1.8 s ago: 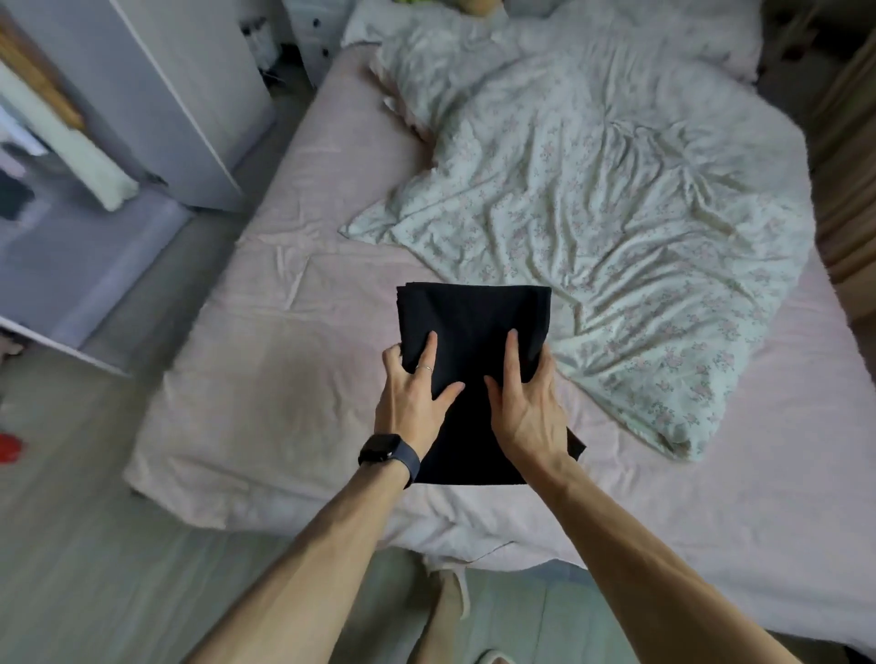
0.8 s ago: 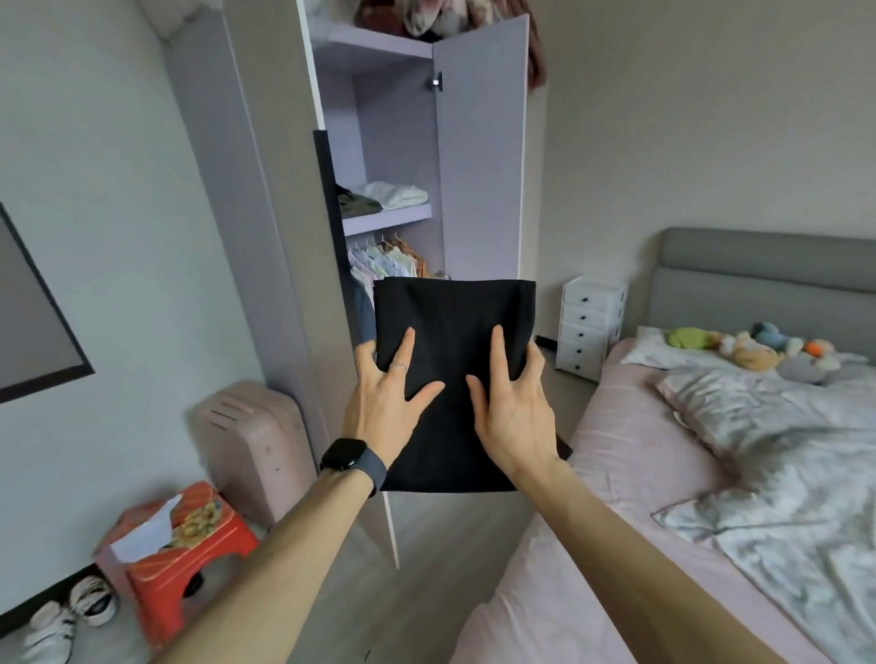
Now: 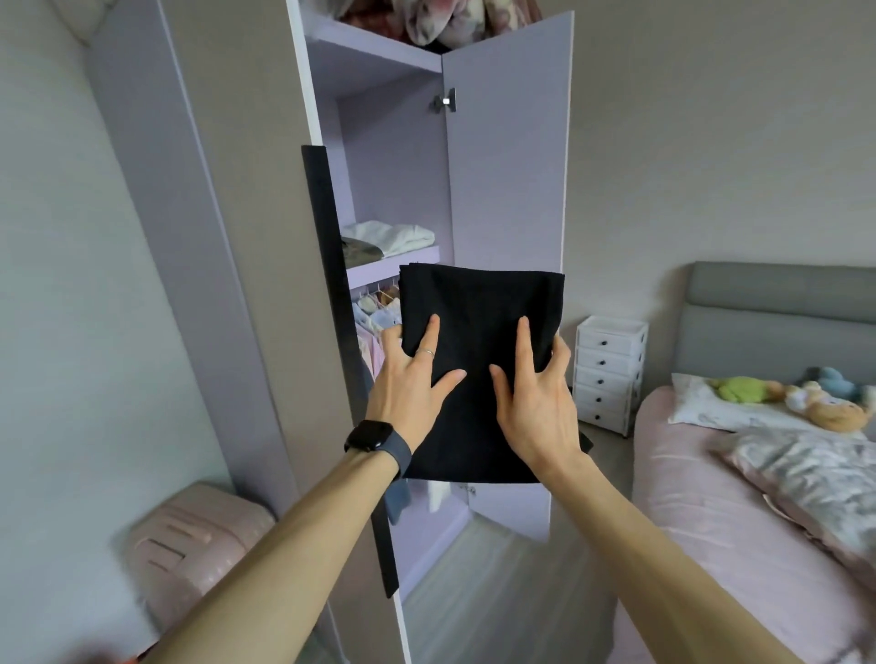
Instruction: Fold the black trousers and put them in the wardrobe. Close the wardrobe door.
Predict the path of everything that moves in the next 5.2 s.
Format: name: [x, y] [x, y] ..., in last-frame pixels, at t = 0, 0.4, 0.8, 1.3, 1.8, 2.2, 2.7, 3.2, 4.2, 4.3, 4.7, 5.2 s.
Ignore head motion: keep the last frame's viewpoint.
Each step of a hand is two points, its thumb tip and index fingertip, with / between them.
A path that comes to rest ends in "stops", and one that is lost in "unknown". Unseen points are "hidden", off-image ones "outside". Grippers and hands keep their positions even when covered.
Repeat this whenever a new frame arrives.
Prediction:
folded black trousers: [480, 370] [487, 310] [471, 264] [402, 229] [322, 196] [242, 203] [220, 241] [224, 246] [236, 236] stops
left hand: [459, 367]/[427, 312] [474, 308]/[452, 267] [460, 265]/[438, 238] [392, 228]/[368, 204] [313, 194]/[290, 171] [233, 202]/[212, 185] [213, 244]/[195, 237] [209, 250]/[192, 243] [270, 240]/[260, 245] [284, 243]/[273, 248] [336, 288]/[319, 280] [381, 360]/[365, 353]
right hand: [493, 367]/[523, 318] [499, 306]/[521, 270] [479, 259]/[490, 231] [409, 222]/[416, 198] [329, 189]/[334, 169] [251, 196]/[253, 180] [228, 242]/[226, 225] [231, 250]/[235, 238] [289, 235]/[279, 234] [306, 241]/[296, 238] [366, 278]/[355, 270] [398, 354]/[382, 347]

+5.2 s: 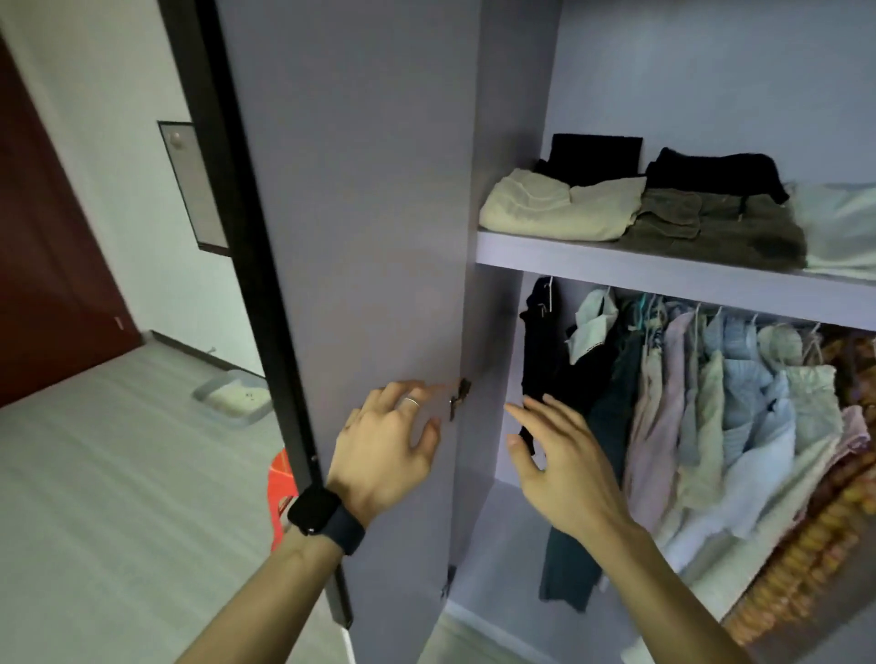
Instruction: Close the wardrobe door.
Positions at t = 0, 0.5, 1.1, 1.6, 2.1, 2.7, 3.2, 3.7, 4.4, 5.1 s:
wardrobe door with black handle: [356, 288] [356, 288] [451, 361] [555, 301] [568, 263] [559, 243] [626, 388] stops
left hand: [434, 418]/[440, 388] [263, 390]/[243, 348] [436, 434]/[432, 382] [600, 402]/[620, 338] [598, 393]/[632, 326] [588, 360]/[636, 309] [701, 465]/[741, 410] outside outside [856, 550]/[845, 530]
right hand: [512, 437]/[509, 404] [311, 487]/[350, 415] [404, 513]/[448, 440] [616, 460]/[641, 436] [661, 410]/[674, 403] [665, 406]/[673, 384] [854, 599]/[848, 556] outside unknown

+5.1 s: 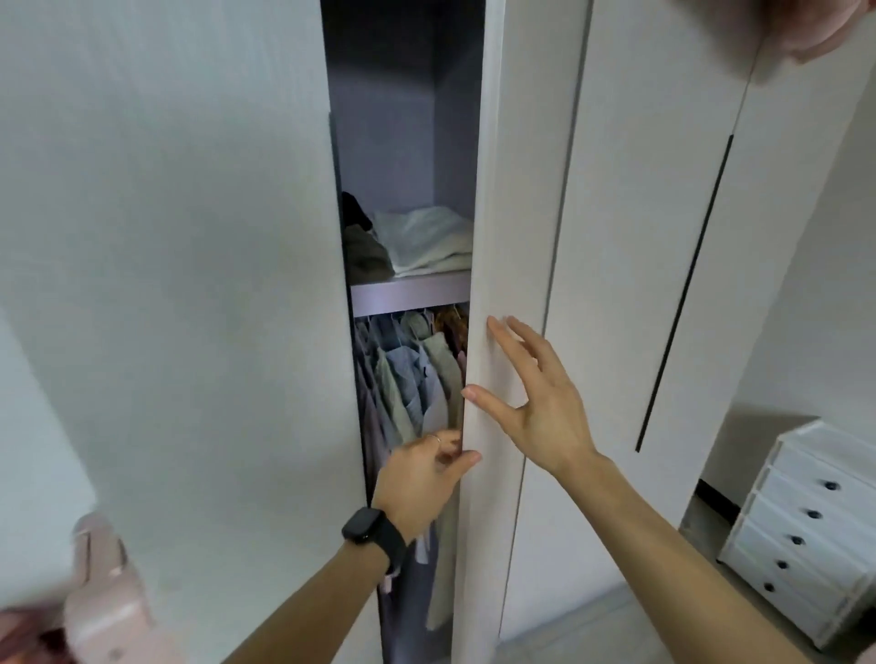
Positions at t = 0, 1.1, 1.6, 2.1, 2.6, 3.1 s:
wardrobe door with black handle: [192, 315] [192, 315] [182, 284] [185, 275] [194, 262] [194, 262]
plain wardrobe door: [513, 294] [467, 240] [461, 248] [462, 249] [466, 247] [461, 210]
left hand: [475, 451]/[469, 441] [368, 378]/[344, 359] [366, 364]/[350, 372] [361, 359]/[345, 374] [341, 328]/[321, 301] [303, 265]/[285, 222]
right hand: [471, 386]/[497, 318] [362, 323]/[375, 263] [351, 305]/[364, 245] [355, 300]/[365, 244] [373, 295]/[375, 253] [366, 282]/[368, 243]

